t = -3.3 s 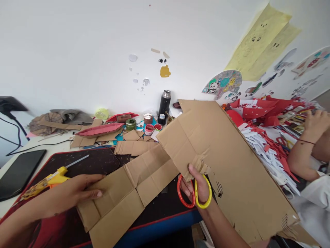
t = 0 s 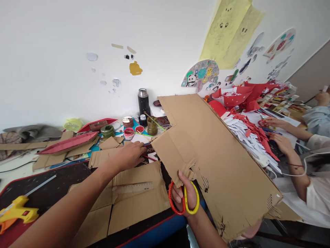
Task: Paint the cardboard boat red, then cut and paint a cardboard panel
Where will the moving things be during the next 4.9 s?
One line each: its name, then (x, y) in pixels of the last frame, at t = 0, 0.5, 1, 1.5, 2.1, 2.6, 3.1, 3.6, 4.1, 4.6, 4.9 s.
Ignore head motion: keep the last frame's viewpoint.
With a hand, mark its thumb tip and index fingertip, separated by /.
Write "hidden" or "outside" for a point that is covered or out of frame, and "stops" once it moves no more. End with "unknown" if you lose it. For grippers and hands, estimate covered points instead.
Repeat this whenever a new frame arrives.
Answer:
scissors with red and yellow handles: (184, 195) (182, 194) (173, 201) (144, 176) (117, 169) (114, 174) (121, 174) stops
small cardboard panel with a frayed edge: (174, 154) (173, 155) (158, 157) (80, 132) (55, 135) (56, 138) (66, 140) (65, 146) (55, 150) (53, 151) (50, 152)
right hand: (178, 171)/(178, 190) (177, 170)/(179, 191) (164, 176)/(170, 200) (132, 167)/(129, 176) (102, 160)/(102, 167) (96, 169)/(102, 174) (105, 167)/(109, 175) (105, 169)/(110, 178) (102, 173)/(110, 180) (104, 171)/(112, 180) (100, 175)/(111, 181)

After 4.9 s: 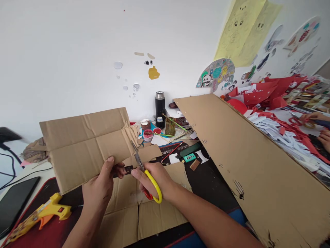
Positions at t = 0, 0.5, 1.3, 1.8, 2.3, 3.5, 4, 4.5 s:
right hand: (128, 173)/(137, 181) (126, 177)/(132, 177) (128, 172)/(143, 180) (128, 179)/(132, 177) (128, 176)/(131, 176) (134, 168)/(145, 178) (129, 172)/(138, 179) (129, 173)/(132, 174)

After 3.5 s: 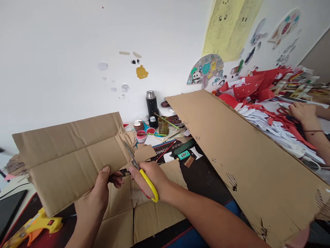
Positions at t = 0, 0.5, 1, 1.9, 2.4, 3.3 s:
small cardboard panel with a frayed edge: (74, 158) (73, 158) (73, 158) (84, 158) stops
right hand: (125, 171)/(138, 180) (119, 176)/(131, 182) (120, 176)/(124, 178) (126, 167)/(139, 179) (125, 168)/(139, 180) (120, 176)/(126, 177)

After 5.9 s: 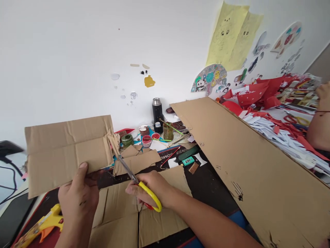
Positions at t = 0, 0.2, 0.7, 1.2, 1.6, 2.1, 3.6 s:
scissors with red and yellow handles: (141, 185) (147, 177) (143, 183) (138, 185) (135, 179) (140, 179) (143, 175)
small cardboard panel with a frayed edge: hidden (83, 146) (96, 147) (91, 148) (86, 150) (99, 152) (103, 145)
right hand: (121, 194)/(128, 193) (131, 175)/(132, 179) (126, 186)/(126, 183) (119, 200)/(123, 186) (116, 182)/(124, 186) (122, 183)/(130, 185) (132, 175)/(142, 182)

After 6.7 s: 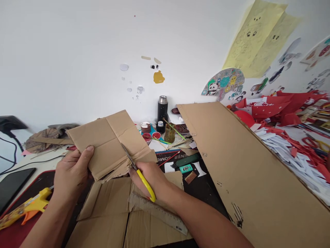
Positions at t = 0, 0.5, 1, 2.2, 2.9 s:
right hand: (126, 172)/(134, 181) (126, 172)/(133, 179) (119, 180)/(128, 182) (115, 188)/(130, 183) (115, 188)/(131, 183)

